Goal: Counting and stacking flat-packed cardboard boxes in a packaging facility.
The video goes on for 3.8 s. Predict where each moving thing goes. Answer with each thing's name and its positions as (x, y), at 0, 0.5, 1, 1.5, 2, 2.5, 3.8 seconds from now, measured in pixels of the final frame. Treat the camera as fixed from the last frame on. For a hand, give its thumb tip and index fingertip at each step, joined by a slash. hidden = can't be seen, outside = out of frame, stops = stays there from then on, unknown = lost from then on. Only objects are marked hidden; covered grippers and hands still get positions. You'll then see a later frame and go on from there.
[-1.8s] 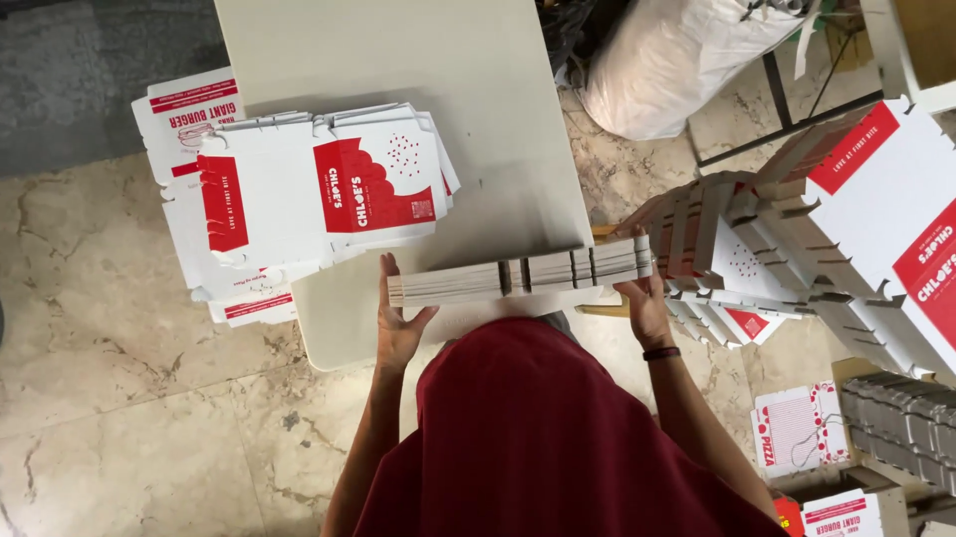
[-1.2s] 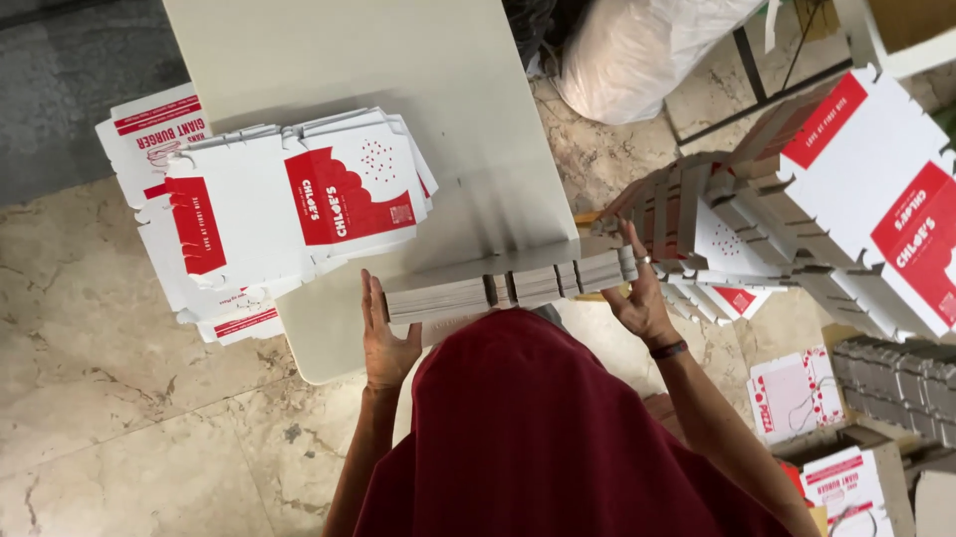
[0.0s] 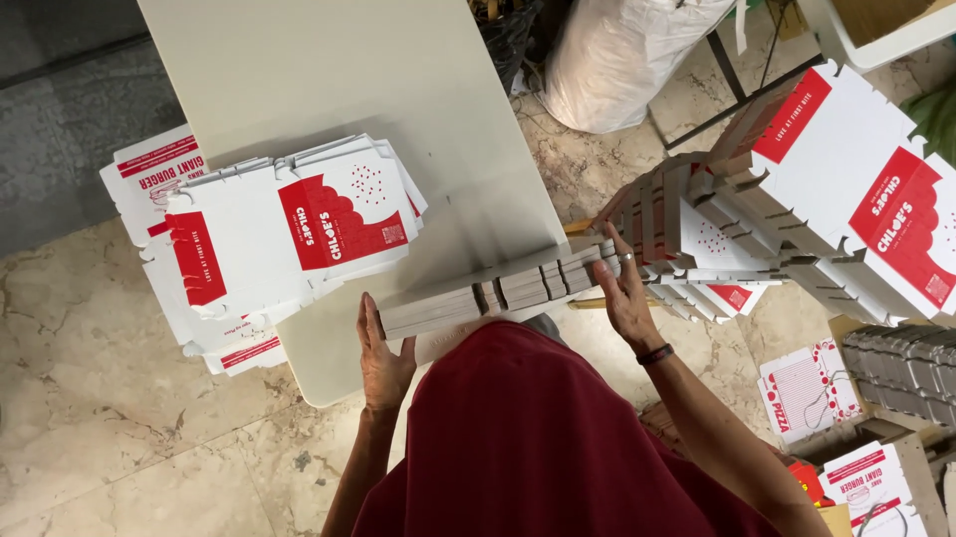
stack of flat red-and-white Chloe's boxes: (500, 294) (502, 291) (500, 276) (718, 211) (934, 170) (933, 178) (922, 186)
left hand: (413, 330)/(367, 294) (411, 329)/(382, 300) (401, 315)/(374, 285) (590, 130)/(556, 139) (882, 70)/(838, 72) (899, 76)/(855, 81) (883, 69)/(839, 105)
right hand: (597, 262)/(607, 223) (598, 287)/(601, 226) (604, 268)/(615, 242) (929, 214)/(907, 206) outside outside outside

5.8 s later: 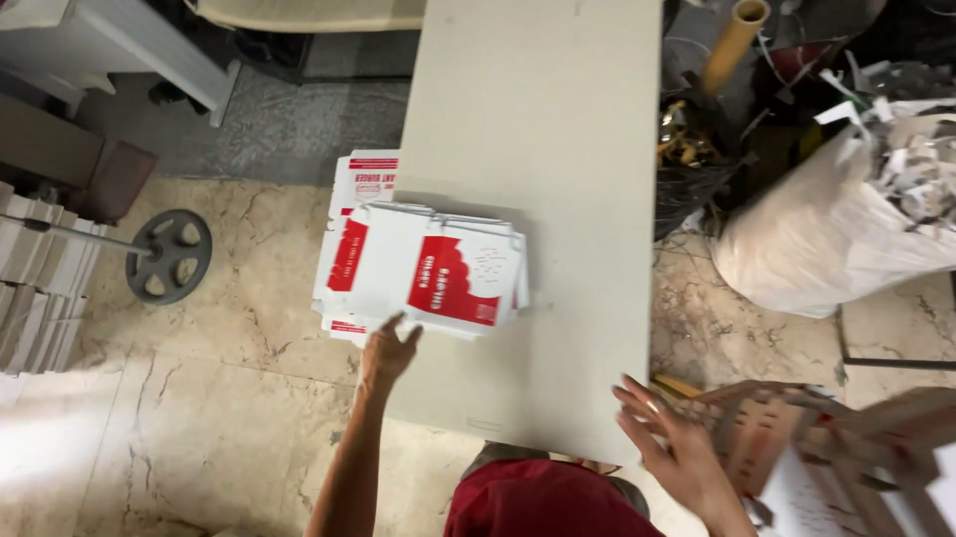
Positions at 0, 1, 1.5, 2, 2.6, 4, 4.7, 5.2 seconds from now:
stack of flat red-and-white Chloe's boxes: (426, 268) (450, 283) (445, 285) (442, 283) (449, 348) (508, 404) (530, 376) (512, 418)
left hand: (420, 330)/(404, 319) (361, 274)/(347, 275) (361, 273)/(345, 274) (365, 278)/(358, 278) (365, 292)/(374, 276) (421, 405)/(398, 343) (445, 363)/(433, 354) (435, 344)/(466, 340)
right hand: (624, 420)/(619, 394) (471, 269)/(506, 277) (471, 270)/(507, 277) (458, 255)/(494, 261) (516, 364)/(520, 349) (574, 461)/(623, 422) (615, 379)/(661, 375) (557, 358)/(562, 380)

